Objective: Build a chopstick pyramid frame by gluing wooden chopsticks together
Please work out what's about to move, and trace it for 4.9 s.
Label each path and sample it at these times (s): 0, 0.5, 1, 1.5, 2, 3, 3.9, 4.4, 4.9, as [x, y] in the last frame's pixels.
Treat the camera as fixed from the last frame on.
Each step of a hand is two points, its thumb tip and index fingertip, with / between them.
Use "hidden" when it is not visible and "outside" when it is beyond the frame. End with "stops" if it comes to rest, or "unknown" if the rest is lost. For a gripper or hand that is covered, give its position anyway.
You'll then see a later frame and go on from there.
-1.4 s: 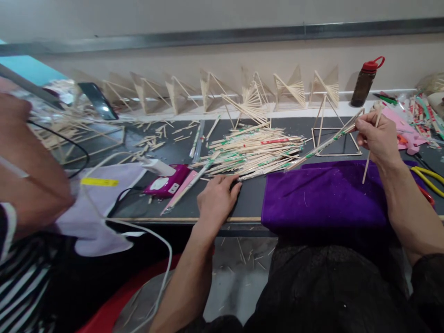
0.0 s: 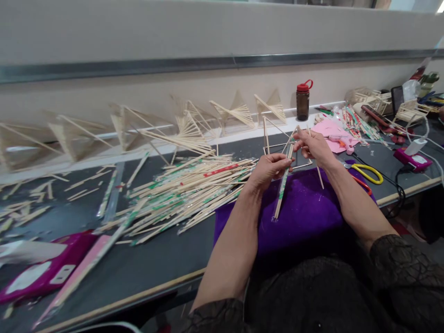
short thin wooden stick: [316, 160] [305, 142] [307, 149] [310, 157] [314, 166] hidden [298, 187] stops
clear chopstick wrapper with green print: [283, 183] [281, 187] [278, 188] [278, 187] [295, 151] [267, 149] [297, 151] [296, 149] [305, 156]
wooden chopstick: [283, 183] [281, 187] [278, 188] [278, 187] [295, 151] [267, 149] [297, 151] [296, 149] [305, 156]
left hand: [296, 161]/[292, 164] [301, 161]/[294, 165] [301, 154]/[289, 163] [300, 153]/[297, 159] [297, 154]/[291, 160] [271, 136]/[266, 147] [302, 156]/[295, 159] [302, 155]/[299, 155] [307, 161]/[305, 162]
right hand: [292, 131]/[294, 139] [292, 143]/[293, 148] [295, 146]/[293, 151] [294, 137]/[300, 145] [286, 130]/[301, 147] [276, 146]/[286, 159] [357, 179]/[360, 173] [361, 181]/[355, 161] [310, 154]/[309, 150]

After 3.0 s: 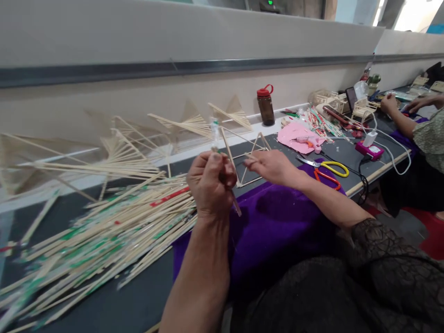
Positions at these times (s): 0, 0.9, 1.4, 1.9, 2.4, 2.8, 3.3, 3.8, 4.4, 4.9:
clear chopstick wrapper with green print: [223, 165] [262, 160] [260, 159] [271, 164] [244, 183] [229, 191] [240, 183] [250, 201] [247, 198] [268, 202]
wooden chopstick: [223, 165] [262, 160] [260, 159] [271, 164] [244, 183] [229, 191] [240, 183] [250, 201] [247, 200] [268, 202]
left hand: [224, 150]/[223, 163] [267, 165]/[261, 169] [266, 164]/[264, 164] [273, 169]/[272, 171] [261, 159]/[259, 160] [244, 147]/[245, 157] [256, 164]/[252, 170] [255, 158]/[252, 173] [253, 163]/[245, 170] [255, 163]/[247, 174]
right hand: [238, 159]/[252, 170] [328, 176]/[331, 170] [332, 177]/[325, 160] [274, 161]/[275, 157] [245, 137]/[248, 141] [227, 137]/[234, 139] [243, 159]/[252, 157] [240, 157]/[246, 157] [231, 148]/[247, 156] [243, 164]/[250, 165]

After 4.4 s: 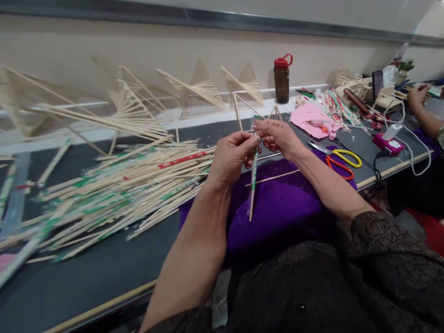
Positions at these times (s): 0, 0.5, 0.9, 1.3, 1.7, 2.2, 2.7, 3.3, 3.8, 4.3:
clear chopstick wrapper with green print: [254, 173] [274, 182] [273, 183] [274, 182] [273, 181] [272, 179] [268, 158] [250, 146] hidden hidden
wooden chopstick: [254, 176] [274, 182] [273, 183] [274, 182] [273, 181] [272, 179] [268, 158] [250, 146] hidden hidden
left hand: [264, 137]/[255, 144] [265, 138]/[255, 149] [253, 137]/[247, 147] [258, 139]/[251, 153] [256, 133]/[250, 149] [247, 129]/[247, 142] [221, 113]/[226, 134] [245, 134]/[236, 151] [254, 137]/[248, 151] [252, 138]/[249, 150]
right hand: [243, 116]/[258, 129] [252, 138]/[260, 140] [249, 142]/[258, 144] [241, 133]/[261, 142] [242, 130]/[261, 138] [247, 119]/[266, 134] [235, 136]/[245, 151] [248, 144]/[254, 155] [249, 143]/[256, 150] [251, 143]/[257, 150]

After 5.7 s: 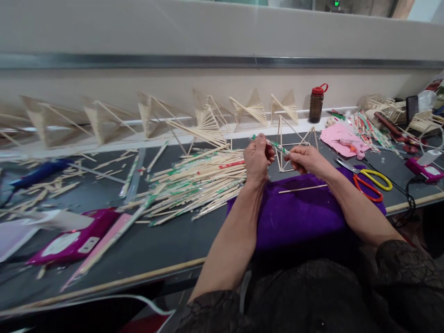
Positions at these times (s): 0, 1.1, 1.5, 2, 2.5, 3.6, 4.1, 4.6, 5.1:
clear chopstick wrapper with green print: [276, 146] [267, 149] [253, 150] [235, 158] [292, 178] [279, 227] [283, 287] hidden hidden
wooden chopstick: [277, 148] [273, 152] [268, 154] [323, 91] [270, 138] [277, 120] [267, 135] [272, 149] [266, 148]
wooden chopstick: hidden hidden hidden [323, 91] [270, 138] [277, 120] [267, 135] [272, 149] [266, 148]
left hand: [264, 125]/[268, 146] [251, 133]/[249, 141] [231, 133]/[231, 143] [225, 143]/[225, 146] [290, 145]/[288, 149] [297, 196]/[297, 196] [286, 162]/[286, 163] [274, 140]/[273, 143] [272, 141]/[271, 145]
right hand: [287, 155]/[287, 162] [288, 156]/[291, 165] [288, 161]/[288, 168] [330, 125]/[327, 131] [288, 153]/[290, 159] [294, 143]/[297, 148] [287, 152]/[291, 157] [292, 144]/[292, 158] [294, 162]/[295, 166]

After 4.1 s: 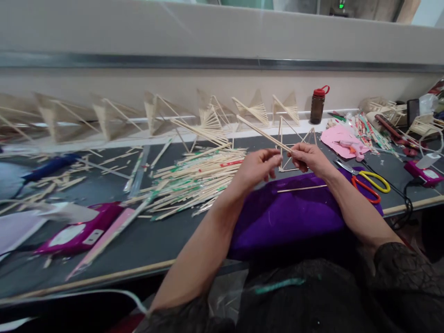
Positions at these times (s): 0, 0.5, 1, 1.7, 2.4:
wooden chopstick: [267, 136] [272, 149] [266, 148] [265, 147] [262, 133]
wooden chopstick: [267, 136] [272, 149] [266, 148] [265, 147] [262, 133]
left hand: [285, 163]/[285, 163] [275, 141]/[274, 144] [272, 141]/[271, 145] [275, 139]/[273, 144] [288, 153]/[288, 151]
right hand: [286, 152]/[290, 158] [292, 145]/[291, 158] [293, 163]/[294, 166] [289, 164]/[290, 169] [284, 162]/[289, 171]

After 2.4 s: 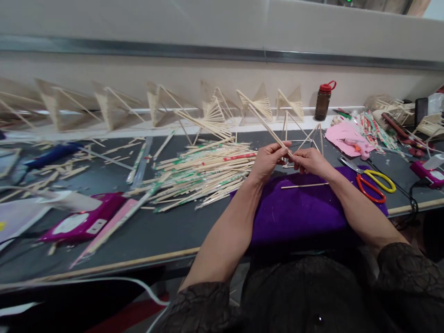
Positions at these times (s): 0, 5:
wooden chopstick: [267, 127] [281, 135]
wooden chopstick: [267, 127] [298, 176]
left hand: [293, 149]/[292, 146] [286, 154]/[284, 156]
right hand: [288, 158]/[293, 167] [293, 95]/[292, 98]

